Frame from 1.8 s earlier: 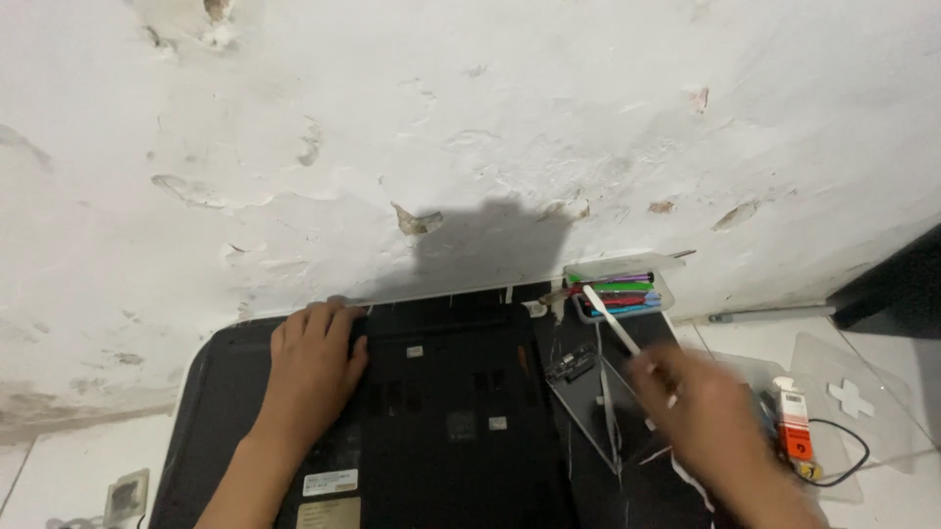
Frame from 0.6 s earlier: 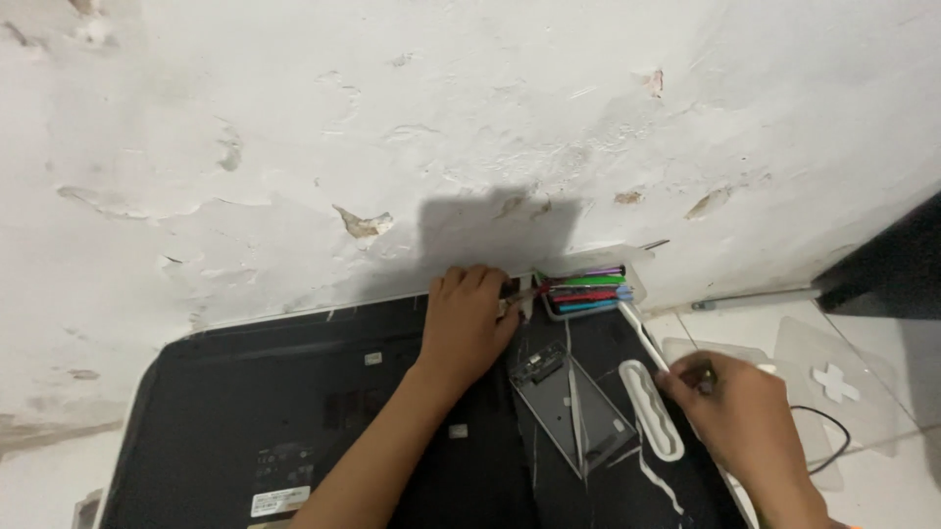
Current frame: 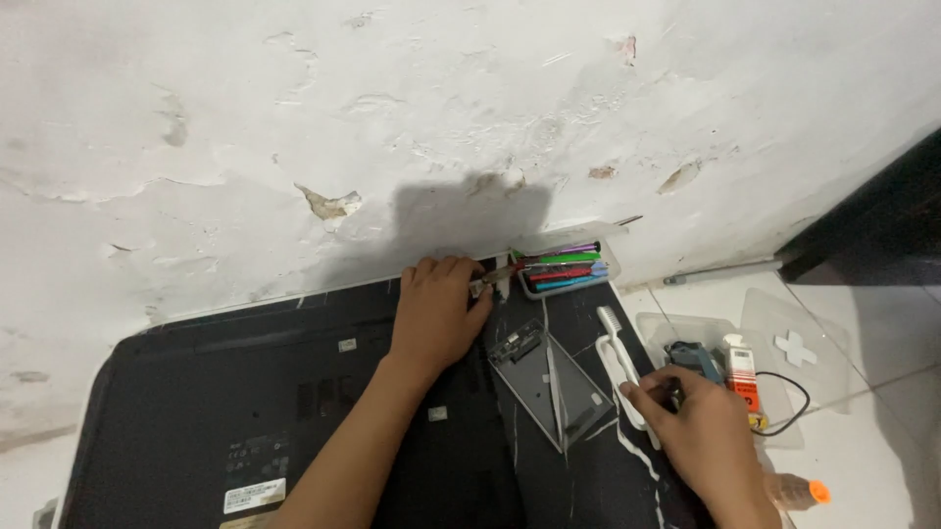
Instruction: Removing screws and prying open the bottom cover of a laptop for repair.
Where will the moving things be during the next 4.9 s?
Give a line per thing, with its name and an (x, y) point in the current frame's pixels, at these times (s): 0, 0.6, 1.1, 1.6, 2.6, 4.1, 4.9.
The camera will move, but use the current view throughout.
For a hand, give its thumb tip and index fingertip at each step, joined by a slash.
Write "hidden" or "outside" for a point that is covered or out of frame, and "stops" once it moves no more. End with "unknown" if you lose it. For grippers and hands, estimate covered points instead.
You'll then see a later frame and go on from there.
white toothbrush: (626, 367) (606, 389) (606, 389) (606, 389) (606, 389) (562, 303) (581, 288)
clear case of colorful tools: (565, 266) (559, 266) (596, 295) (647, 306) (697, 302) (711, 306) (760, 359)
long red-handled screwdriver: (522, 266) (522, 266) (553, 289) (601, 284) (650, 269) (669, 270) (731, 311)
clear drive enclosure: (550, 385) (550, 385) (550, 385) (557, 390) (570, 291) stops
small green screwdriver: (675, 392) (639, 265) (681, 304) (737, 337) (794, 345) (809, 358) (835, 428)
left hand: (488, 292)/(481, 272) (486, 288)/(481, 278) (515, 305)/(511, 296) (515, 357)/(503, 333) (569, 309)/(564, 294) (555, 348)/(560, 345) (567, 329)/(561, 327)
right hand: (624, 390)/(640, 395) (605, 259)/(611, 272) (644, 295)/(642, 320) (695, 317)/(685, 337) (750, 320)/(739, 333) (765, 328)/(754, 342) (798, 391)/(791, 408)

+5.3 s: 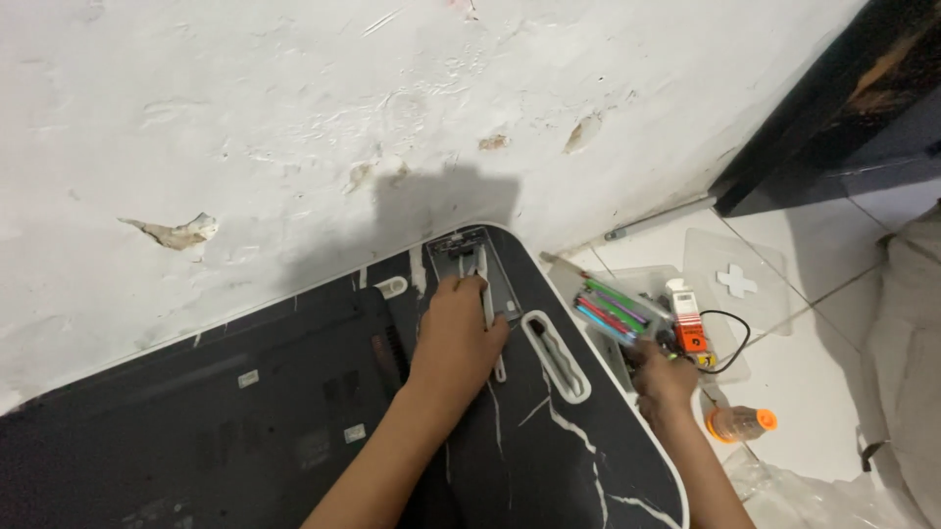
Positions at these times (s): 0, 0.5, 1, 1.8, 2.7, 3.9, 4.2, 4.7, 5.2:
clear case of colorful tools: (617, 312) (646, 306) (697, 294) (706, 302) (740, 324) (567, 303) (591, 291) (593, 305) (585, 296)
long red-handled screwdriver: (591, 278) (612, 265) (646, 253) (537, 247) (537, 322) (525, 302) stops
small green screwdriver: (672, 356) (715, 359) (832, 363) (833, 371) (865, 402) hidden hidden hidden hidden
clear plastic bin of electronics: (654, 323) (654, 323) (654, 323) (654, 323) (654, 323) (654, 323) (688, 326) stops
left hand: (494, 317)/(478, 286) (531, 299)/(511, 285) (598, 278)/(592, 229) (439, 223)/(442, 209) (471, 234)/(490, 252) (214, 473)/(208, 447) (200, 476)/(194, 453) (129, 507)/(99, 479) (130, 516)/(95, 485)
right hand: (639, 344)/(648, 356) (678, 335)/(682, 356) (767, 315)/(747, 338) (770, 328)/(765, 345) (802, 351)/(786, 368) (579, 328)/(591, 335) (602, 316)/(608, 328) (605, 340)/(611, 351) (612, 325)/(614, 320)

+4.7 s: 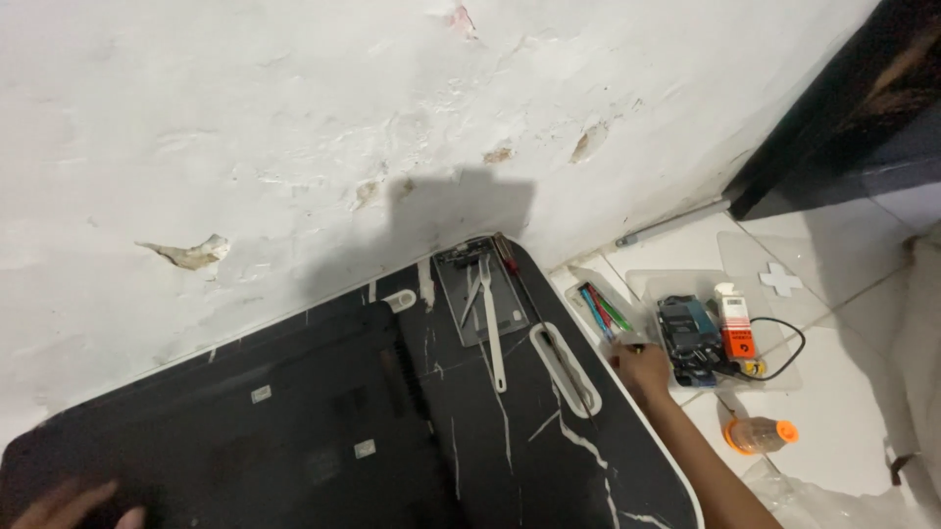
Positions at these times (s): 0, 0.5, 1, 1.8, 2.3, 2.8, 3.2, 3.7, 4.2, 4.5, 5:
black laptop: (235, 448) (235, 448) (235, 448) (235, 448) (235, 448) (235, 448) (235, 448) (218, 510) outside (206, 513) (190, 518)
clear case of colorful tools: (603, 309) (595, 299) (594, 295) (588, 289) (591, 293) (599, 293) (561, 305) hidden hidden hidden hidden
small green screwdriver: hidden hidden hidden hidden hidden hidden hidden hidden (443, 486) (459, 498) (481, 466)
left hand: (147, 511)/(120, 484) (148, 520)/(115, 489) (166, 507)/(121, 488) (156, 508)/(112, 483) (157, 508)/(109, 492) (161, 505)/(113, 489) (155, 511)/(118, 488) outside outside outside outside/(270, 500)
right hand: (615, 344)/(623, 355) (623, 329)/(624, 323) (606, 318)/(610, 318) (607, 317)/(606, 311) (601, 318)/(606, 320) (607, 321)/(607, 335) (610, 327)/(617, 329) (509, 311)/(536, 320) (442, 425)/(430, 388) (479, 469)/(469, 434) (495, 450)/(488, 420)

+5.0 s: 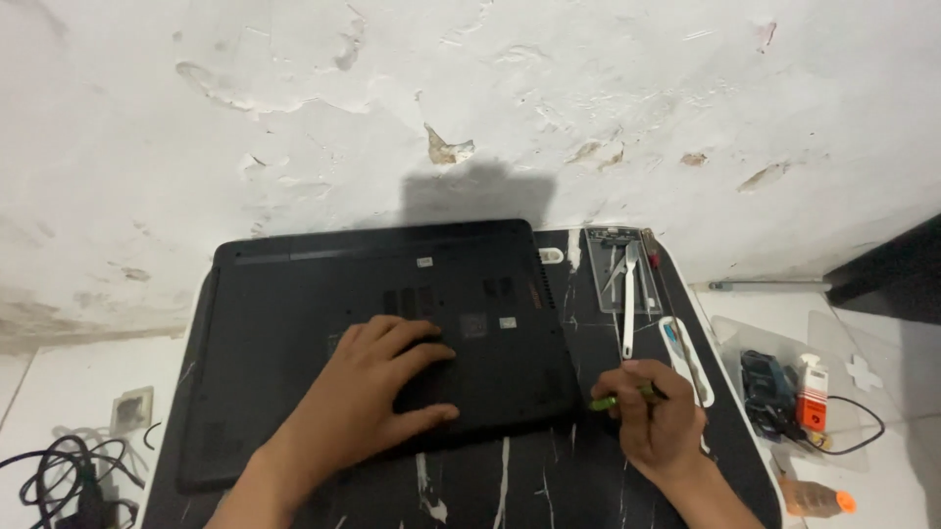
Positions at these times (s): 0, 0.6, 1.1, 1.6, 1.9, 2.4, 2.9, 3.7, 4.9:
small green screwdriver: (615, 400) (614, 387) (617, 379) (605, 388) stops
left hand: (454, 412)/(453, 357) (405, 369)/(403, 335) (399, 360)/(400, 330) stops
right hand: (632, 390)/(632, 364) (581, 390)/(593, 344) (593, 405)/(633, 353) (598, 407)/(630, 368) (606, 403)/(631, 369) (614, 394)/(635, 369) (615, 391)/(635, 368) (619, 396)/(629, 367) (618, 391)/(630, 354)

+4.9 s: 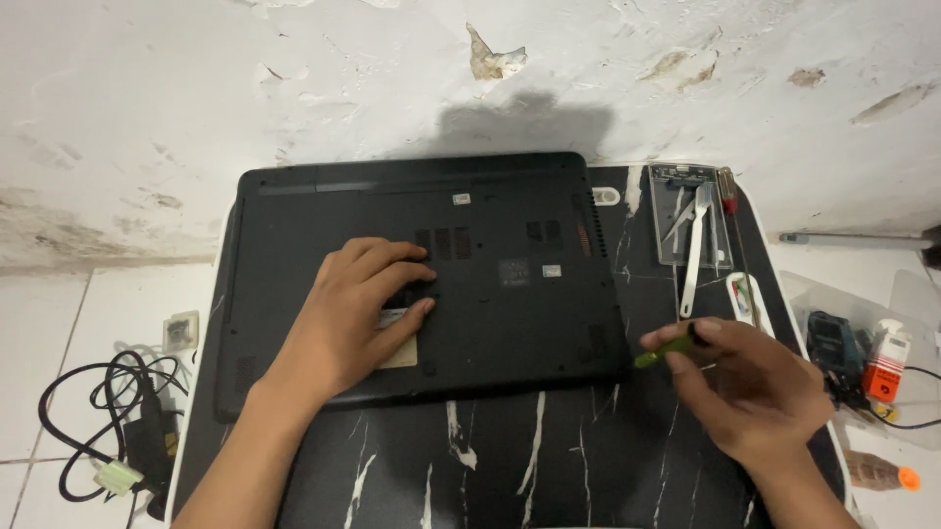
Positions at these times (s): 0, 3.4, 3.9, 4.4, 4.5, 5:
black laptop: (422, 282) (422, 282) (422, 282) (441, 311) (444, 308) (447, 297)
left hand: (428, 308)/(432, 280) (214, 338)/(233, 322) (214, 295)/(222, 273) (294, 225)/(285, 210) (316, 235)/(297, 210) (318, 216)/(316, 189)

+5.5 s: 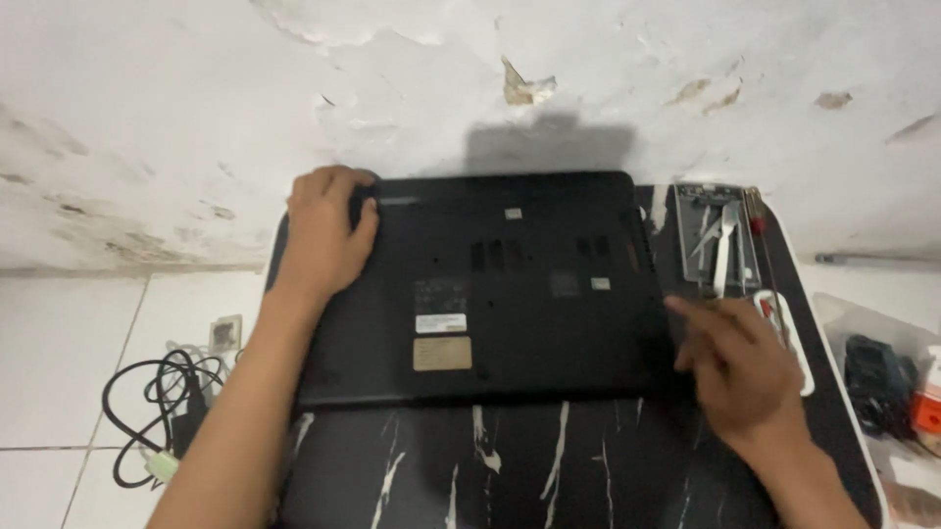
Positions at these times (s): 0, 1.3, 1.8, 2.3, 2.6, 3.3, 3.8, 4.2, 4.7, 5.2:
small green screwdriver: hidden (743, 263) (694, 265) (695, 274) (692, 272) (693, 273) (691, 269) (697, 272) (688, 273) (688, 266)
right hand: (705, 335)/(674, 307) (734, 263)/(748, 238) (688, 273)/(723, 237) (669, 287)/(716, 256) (691, 296)/(716, 252) (693, 286)/(719, 248) (697, 281)/(726, 240) (694, 287)/(719, 245) (690, 291)/(713, 248) (672, 297)/(713, 235)

